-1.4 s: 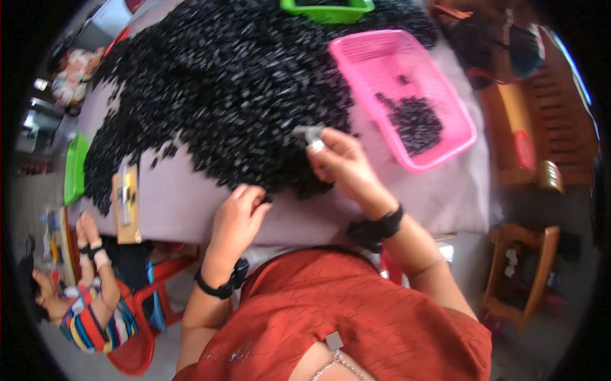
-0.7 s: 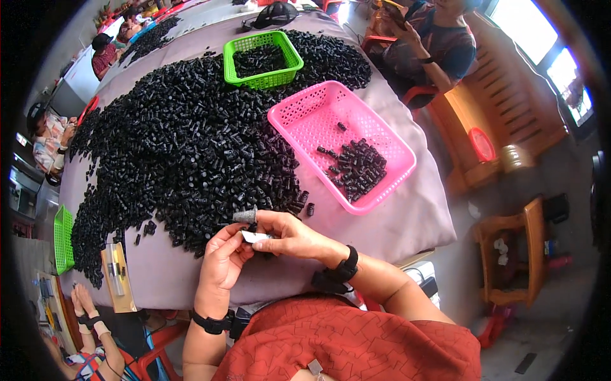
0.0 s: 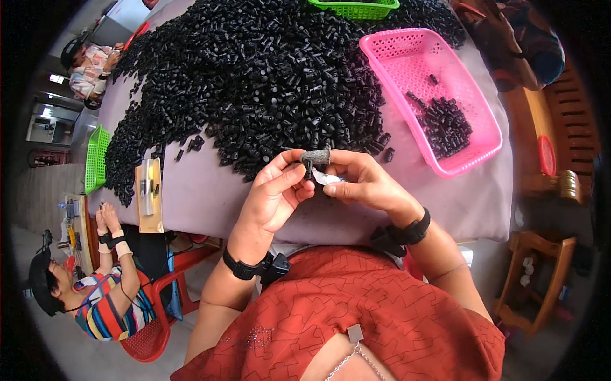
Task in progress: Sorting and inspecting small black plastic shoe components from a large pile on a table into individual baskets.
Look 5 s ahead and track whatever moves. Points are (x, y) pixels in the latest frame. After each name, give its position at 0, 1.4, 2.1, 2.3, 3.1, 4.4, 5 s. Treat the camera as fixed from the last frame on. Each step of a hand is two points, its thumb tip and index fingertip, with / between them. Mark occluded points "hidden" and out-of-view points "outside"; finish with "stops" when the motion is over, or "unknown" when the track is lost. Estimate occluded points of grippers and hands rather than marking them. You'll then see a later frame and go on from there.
small trimming knife: (327, 179) (326, 181) (325, 184) (328, 175) (324, 179) (404, 115) (401, 114)
left hand: (298, 167)/(302, 152) (300, 171)/(302, 154) (299, 170)/(307, 154) (300, 172)/(309, 154) (296, 171)/(300, 154) (378, 157)/(382, 148) (372, 147)/(373, 139)
right hand: (326, 189)/(309, 164) (324, 192)/(304, 166) (324, 192)/(304, 169) (325, 183)/(310, 181) (324, 186)/(305, 170) (398, 121)/(395, 98) (397, 120)/(391, 102)

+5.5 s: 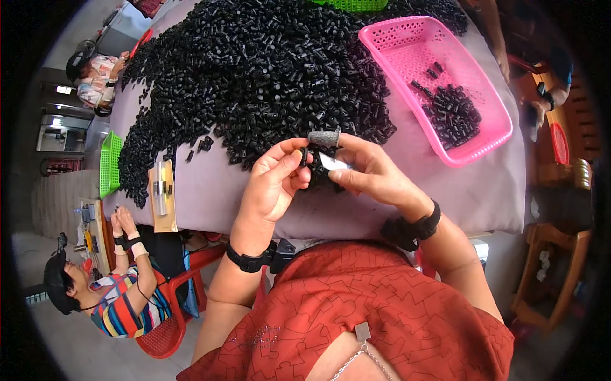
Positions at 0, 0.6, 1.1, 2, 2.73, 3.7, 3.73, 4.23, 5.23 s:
small trimming knife: (334, 165) (331, 175) (331, 177) (333, 166) (335, 164) (347, 137) (353, 134) (350, 137) (346, 143)
small black plastic component: (305, 157) (315, 164) (314, 166) (317, 167) (318, 167) (312, 149) (313, 143) hidden hidden
left hand: (295, 151)/(305, 140) (305, 156)/(310, 145) (304, 158)/(310, 148) (308, 161)/(315, 148) (312, 161)/(321, 148) (302, 145)/(309, 134) (302, 141)/(309, 131) (426, 120)/(426, 101) (303, 161)/(299, 157)
right hand: (333, 170)/(318, 140) (329, 183)/(313, 152) (329, 185)/(310, 158) (331, 172)/(315, 164) (332, 173)/(318, 165) (348, 139)/(337, 140) (351, 135)/(341, 136) (372, 129)/(372, 119) (342, 148)/(330, 131)

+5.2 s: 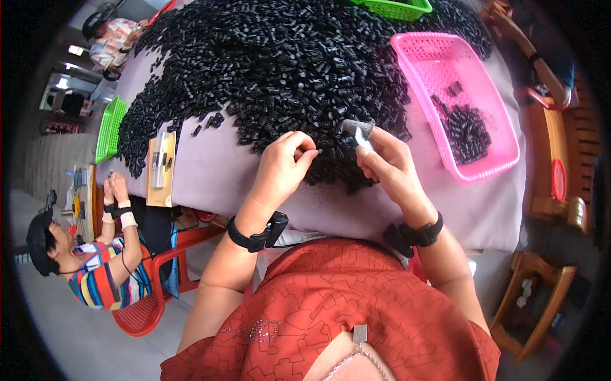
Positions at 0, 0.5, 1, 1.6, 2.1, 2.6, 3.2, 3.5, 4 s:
small trimming knife: (363, 142) (359, 143) (359, 142) (344, 168) (344, 169) (346, 169) (367, 139) (362, 142) (354, 152)
small black plastic component: hidden hidden (312, 156) (325, 149) (327, 156) (327, 156) (320, 149) stops
left hand: (315, 153)/(311, 148) (318, 153)/(316, 148) (319, 160)/(315, 150) (317, 143)/(326, 134) (321, 149)/(327, 136) (322, 149)/(329, 135) (316, 146)/(325, 134) (311, 144)/(321, 134) (309, 141)/(321, 130)
right hand: (359, 146)/(349, 128) (355, 151)/(354, 152) (354, 150)/(353, 149) (342, 180)/(334, 137) (344, 180)/(329, 147) (347, 175)/(328, 147) (360, 147)/(351, 140) (358, 147)/(356, 148) (352, 158)/(341, 147)

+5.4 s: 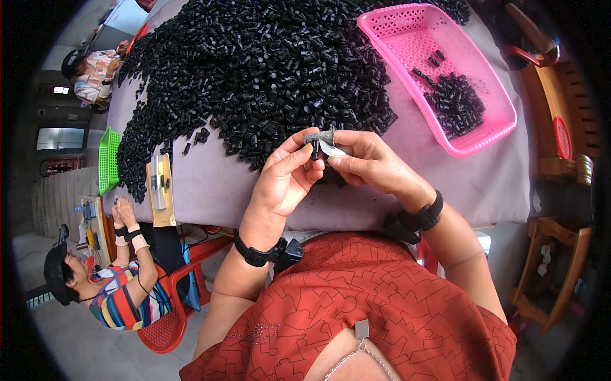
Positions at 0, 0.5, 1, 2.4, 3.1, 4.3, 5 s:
small trimming knife: (332, 150) (330, 159) (330, 161) (330, 162) (330, 161) (361, 112) (329, 159)
left hand: (305, 147)/(313, 130) (303, 147)/(309, 129) (304, 147)/(307, 130) (303, 147)/(314, 130) (301, 146)/(314, 131) (260, 138)/(264, 125) (295, 192)/(296, 180)
right hand: (330, 156)/(314, 154) (328, 165)/(310, 146) (328, 168)/(310, 148) (327, 166)/(310, 155) (328, 168)/(308, 149) (351, 117)/(348, 112) (326, 169)/(318, 164)

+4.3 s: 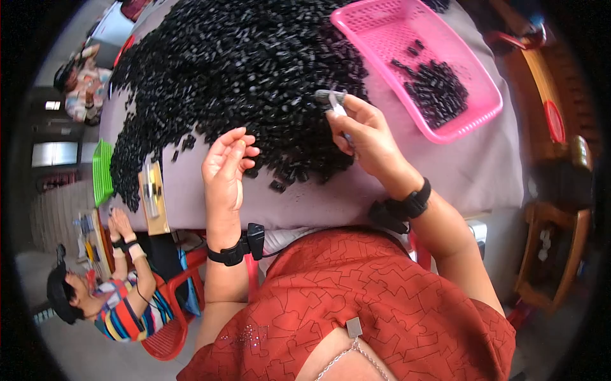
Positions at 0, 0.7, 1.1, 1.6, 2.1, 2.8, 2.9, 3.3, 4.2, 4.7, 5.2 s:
small trimming knife: (338, 109) (309, 157) (309, 152) (306, 164) (305, 163) (307, 158) (307, 157) (306, 156) (304, 161) (310, 147) (304, 164)
small black plastic component: hidden (281, 187) (278, 162) (291, 154) (291, 161) (293, 160) (294, 159) (293, 154) stops
left hand: (242, 142)/(246, 129) (281, 193)/(281, 180) (274, 168)/(277, 161) (282, 154)/(292, 152) (281, 155)/(290, 155) (281, 157)/(292, 155) (283, 155)/(292, 155) (282, 154)/(290, 150) (272, 148)/(277, 143) (280, 154)/(287, 139) (280, 153)/(285, 135)
right hand: (328, 114)/(326, 109) (306, 168)/(300, 163) (308, 162)/(298, 153) (305, 172)/(289, 147) (305, 171)/(289, 151) (306, 167)/(289, 149) (307, 165)/(290, 149) (307, 164)/(289, 145) (304, 170)/(287, 152) (309, 158)/(291, 134) (303, 171)/(289, 152)

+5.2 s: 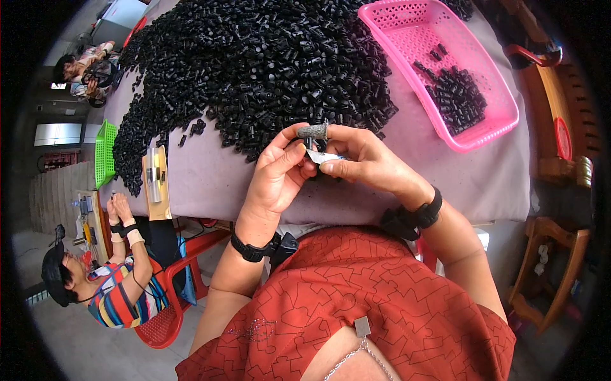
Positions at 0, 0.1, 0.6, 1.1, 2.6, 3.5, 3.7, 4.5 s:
small trimming knife: (324, 157) (324, 158) (324, 158) (326, 147) (325, 159) (325, 135) (331, 125) (338, 119)
small black plastic component: (308, 147) (308, 147) (308, 149) (312, 151) (308, 149) (296, 136) (302, 98) hidden
left hand: (298, 143)/(304, 125) (300, 144)/(304, 125) (301, 147)/(306, 128) (304, 149)/(310, 130) (299, 145)/(308, 127) (286, 136)/(294, 117) (294, 100)/(302, 81) (303, 155)/(303, 141)
right hand: (323, 164)/(308, 143) (324, 164)/(310, 149) (323, 164)/(305, 145) (325, 155)/(309, 143) (325, 163)/(308, 148) (325, 140)/(313, 139) (332, 130)/(323, 134) (337, 123)/(328, 125)

